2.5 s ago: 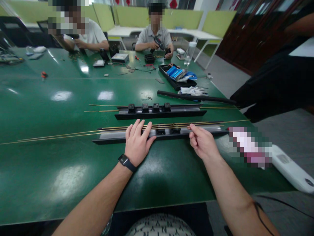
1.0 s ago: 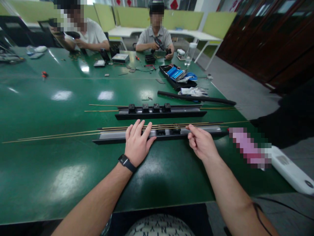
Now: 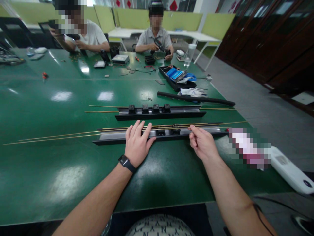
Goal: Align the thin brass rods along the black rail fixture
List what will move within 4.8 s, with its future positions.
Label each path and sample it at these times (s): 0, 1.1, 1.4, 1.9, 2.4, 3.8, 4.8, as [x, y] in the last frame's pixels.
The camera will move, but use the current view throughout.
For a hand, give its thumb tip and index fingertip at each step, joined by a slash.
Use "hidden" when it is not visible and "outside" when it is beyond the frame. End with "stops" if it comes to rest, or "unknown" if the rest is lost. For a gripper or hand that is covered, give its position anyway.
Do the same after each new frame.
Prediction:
thin brass rod: [100, 134] [102, 134] [102, 134] [104, 133] [107, 133] [108, 133] [110, 133]
right hand: [190, 124]/[190, 129] [192, 124]/[190, 129] [190, 125]/[189, 129] [191, 124]/[190, 128] [193, 124]/[192, 128] [198, 124]/[197, 129] [194, 123]/[191, 129]

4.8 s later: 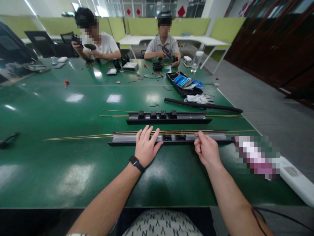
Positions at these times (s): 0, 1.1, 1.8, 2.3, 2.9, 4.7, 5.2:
thin brass rod: [122, 136] [115, 136] [111, 137] [112, 137] [110, 136] hidden hidden

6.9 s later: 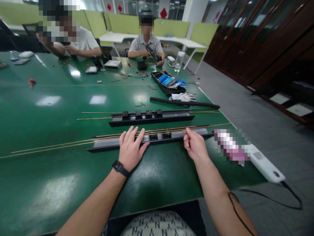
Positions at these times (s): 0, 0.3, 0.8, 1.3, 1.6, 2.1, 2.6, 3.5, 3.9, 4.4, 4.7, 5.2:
thin brass rod: [92, 142] [97, 141] [96, 141] [96, 142] [97, 141] [99, 141] [100, 141] [102, 140] [107, 140] [110, 139] [110, 139] [104, 140]
right hand: [187, 127]/[186, 132] [198, 125]/[196, 131] [196, 127]/[193, 130] [194, 128]/[187, 133] [194, 128]/[187, 135] [192, 129]/[186, 134] [188, 129]/[182, 137] [188, 130]/[186, 134] [195, 128]/[193, 133] [200, 128]/[197, 132] [200, 128]/[197, 131] [193, 129]/[192, 133]

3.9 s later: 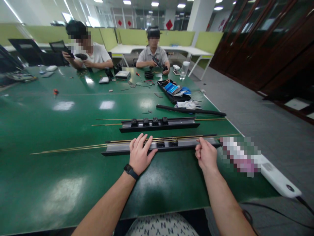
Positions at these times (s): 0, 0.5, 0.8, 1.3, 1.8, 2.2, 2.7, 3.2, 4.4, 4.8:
thin brass rod: [118, 145] [120, 144] [120, 144] [115, 145] [109, 145] [108, 146] [117, 145] [121, 145] [109, 146] [108, 147]
right hand: [200, 136]/[198, 141] [205, 136]/[203, 140] [205, 136]/[203, 139] [199, 137]/[197, 140] [189, 138]/[186, 142] [191, 138]/[188, 142] [204, 136]/[202, 141] [209, 135]/[207, 139] [189, 138]/[187, 142] [188, 138]/[185, 142]

